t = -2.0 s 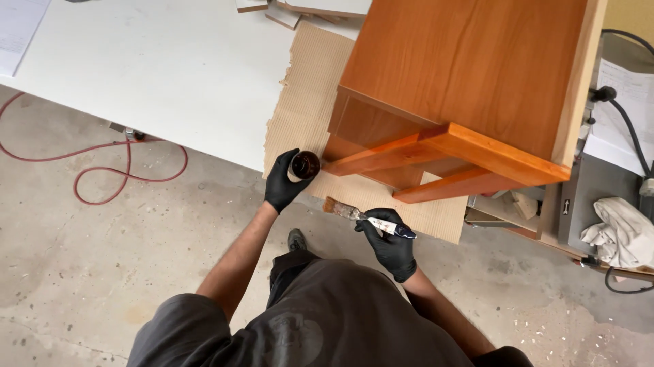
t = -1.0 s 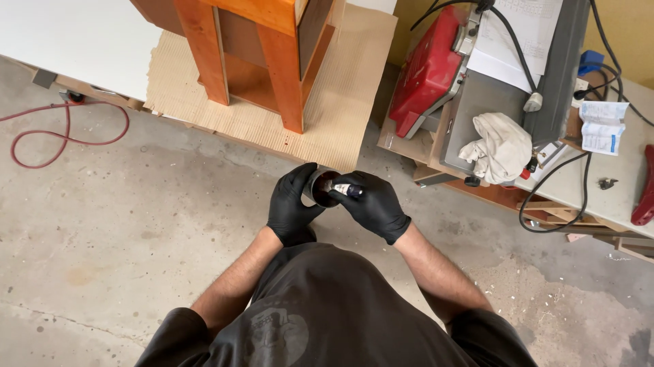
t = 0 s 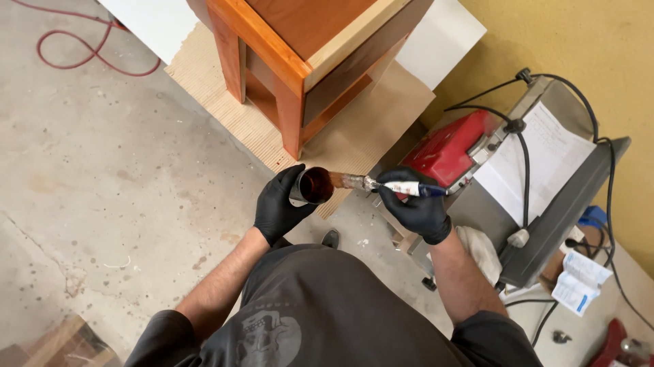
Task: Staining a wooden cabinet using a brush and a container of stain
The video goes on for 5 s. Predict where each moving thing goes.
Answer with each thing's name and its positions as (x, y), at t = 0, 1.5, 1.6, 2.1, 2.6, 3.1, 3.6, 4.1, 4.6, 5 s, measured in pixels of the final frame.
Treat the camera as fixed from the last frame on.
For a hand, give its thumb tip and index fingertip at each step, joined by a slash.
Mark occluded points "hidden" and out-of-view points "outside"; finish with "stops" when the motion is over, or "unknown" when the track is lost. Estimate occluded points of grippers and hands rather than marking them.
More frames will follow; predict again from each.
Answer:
metal can of stain: (314, 186) (295, 185) (298, 184) (299, 181) (300, 178) (300, 180) (300, 180) (298, 181) (294, 185) (293, 184)
paintbrush with white and blue handle: (383, 186) (418, 62) (379, 100) (466, 25) (397, 89) (510, 2) (426, 77) (420, 52) (481, 15) (345, 124)
left hand: (318, 197)/(302, 166) (316, 203)/(285, 169) (318, 202)/(288, 169) (318, 200)/(289, 166) (316, 195)/(292, 165) (317, 197)/(291, 165) (317, 198)/(290, 167) (316, 199)/(288, 168) (311, 202)/(285, 170) (315, 200)/(282, 170)
right hand: (379, 187)/(379, 176) (402, 74)/(417, 64) (370, 103)/(379, 95) (464, 21)/(468, 15) (428, 82)/(431, 77) outside (422, 81)/(423, 76) (411, 56)/(413, 46) (479, 15)/(477, 7) (335, 122)/(333, 117)

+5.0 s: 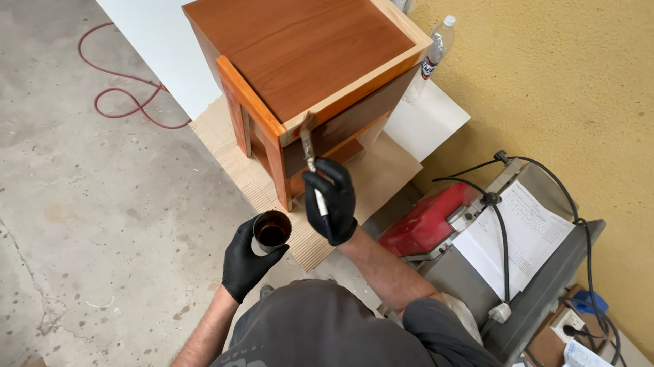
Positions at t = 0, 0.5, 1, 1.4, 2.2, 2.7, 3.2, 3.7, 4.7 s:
paintbrush with white and blue handle: (315, 180) (294, 197) (306, 207) (304, 199) (295, 198) (309, 211) (361, 149) (348, 159) (455, 101)
right hand: (308, 178)/(304, 173) (287, 195)/(280, 193) (300, 213)/(295, 211) (299, 206)/(291, 201) (292, 202)/(280, 197) (306, 223)/(305, 218) (358, 148)/(365, 143) (327, 160)/(340, 154) (455, 94)/(460, 95)

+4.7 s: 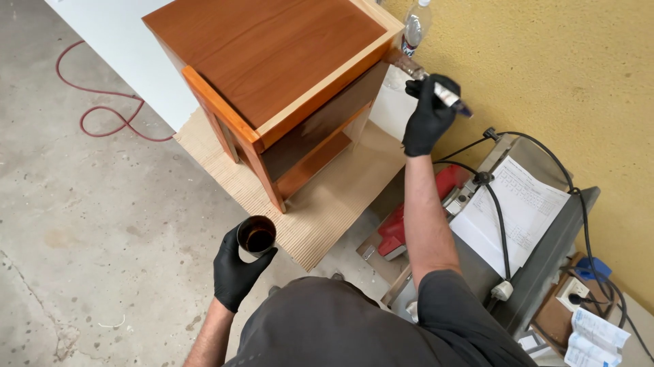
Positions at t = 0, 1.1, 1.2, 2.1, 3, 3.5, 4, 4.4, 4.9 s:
metal can of stain: (256, 236) (264, 233) (265, 234) (265, 235) (268, 231) (268, 231) (266, 234) (270, 230) (271, 230)
paintbrush with white and blue handle: (430, 84) (343, 150) (364, 126) (374, 128) (375, 130) (305, 194) (396, 120) (315, 192) (378, 129)
left hand: (275, 251)/(248, 225) (283, 249)/(256, 223) (284, 250)/(256, 223) (283, 251)/(257, 224) (286, 247)/(260, 221) (286, 248)/(259, 221) (284, 250)/(257, 223) (286, 248)/(260, 221) (289, 248)/(263, 219)
right hand: (430, 77)/(434, 78) (339, 151)/(341, 149) (359, 123)/(363, 121) (367, 124)/(369, 123) (369, 126)/(371, 124) (298, 198)/(297, 195) (393, 118)/(396, 113) (312, 198)/(312, 196) (374, 129)/(376, 127)

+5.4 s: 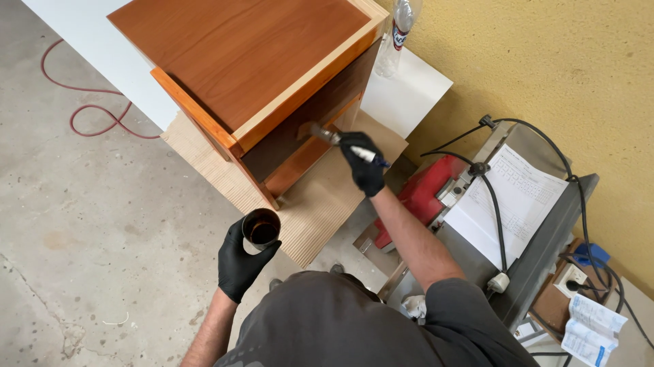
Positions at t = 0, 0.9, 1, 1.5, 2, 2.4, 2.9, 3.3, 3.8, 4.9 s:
metal can of stain: (262, 228) (263, 230) (263, 230) (264, 228) (263, 231) (264, 228) (262, 231) (260, 234) (249, 238) (218, 247)
paintbrush with white and blue handle: (343, 144) (350, 138) (369, 126) (313, 181) (377, 120) (318, 180) (349, 134) (328, 143) (287, 185) (280, 207)
left hand: (280, 245)/(253, 218) (282, 246)/(255, 219) (282, 246)/(255, 220) (282, 245)/(255, 218) (281, 246)/(253, 221) (284, 245)/(255, 217) (280, 248)/(253, 220) (278, 249)/(250, 223) (269, 251)/(240, 225) (234, 265)/(208, 234)
right hand: (339, 145)/(341, 142) (345, 138)/(346, 136) (364, 124)/(364, 122) (305, 186)/(304, 184) (374, 121)/(375, 118) (313, 186)/(312, 183) (351, 130)/(352, 127) (326, 144)/(325, 143) (278, 185)/(276, 181) (276, 211)/(273, 206)

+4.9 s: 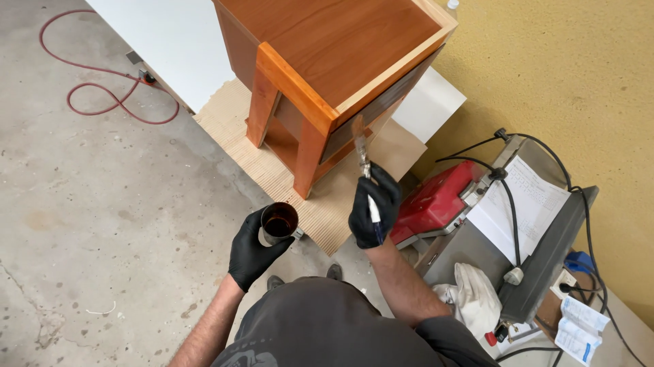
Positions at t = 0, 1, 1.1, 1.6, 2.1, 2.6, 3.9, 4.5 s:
metal can of stain: (279, 222) (255, 241) (244, 238) (147, 206) (138, 158) (177, 111) (243, 79) (241, 84)
paintbrush with white and blue handle: (368, 181) (314, 239) (274, 237) (131, 198) (132, 130) (189, 89) (191, 153) (252, 196)
left hand: (293, 240)/(271, 209) (266, 252)/(239, 223) (251, 252)/(226, 218) (144, 218)/(119, 180) (130, 172)/(112, 130) (167, 120)/(165, 82) (237, 90)/(245, 67) (208, 75)/(200, 46)
right hand: (363, 185)/(363, 179) (299, 246)/(304, 237) (270, 232)/(263, 221) (121, 200)/(120, 191) (125, 130)/(126, 121) (185, 88)/(186, 82) (192, 156)/(196, 153) (261, 200)/(257, 199)

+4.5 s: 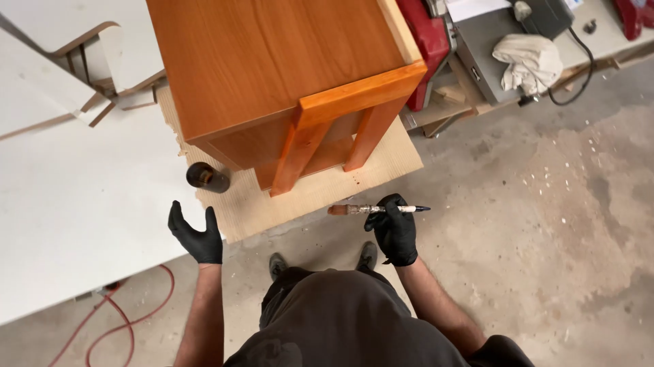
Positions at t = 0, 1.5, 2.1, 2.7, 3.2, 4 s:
paintbrush with white and blue handle: (378, 209) (396, 180) (369, 165) (371, 164) (379, 160) (378, 159)
left hand: (211, 208)/(175, 203) (357, 214)/(360, 210) (293, 149)/(274, 119) stops
right hand: (387, 201)/(384, 205) (402, 178)/(394, 175) (374, 166)/(370, 160) (369, 165)/(366, 162) (373, 159)/(369, 155) (373, 157)/(370, 153)

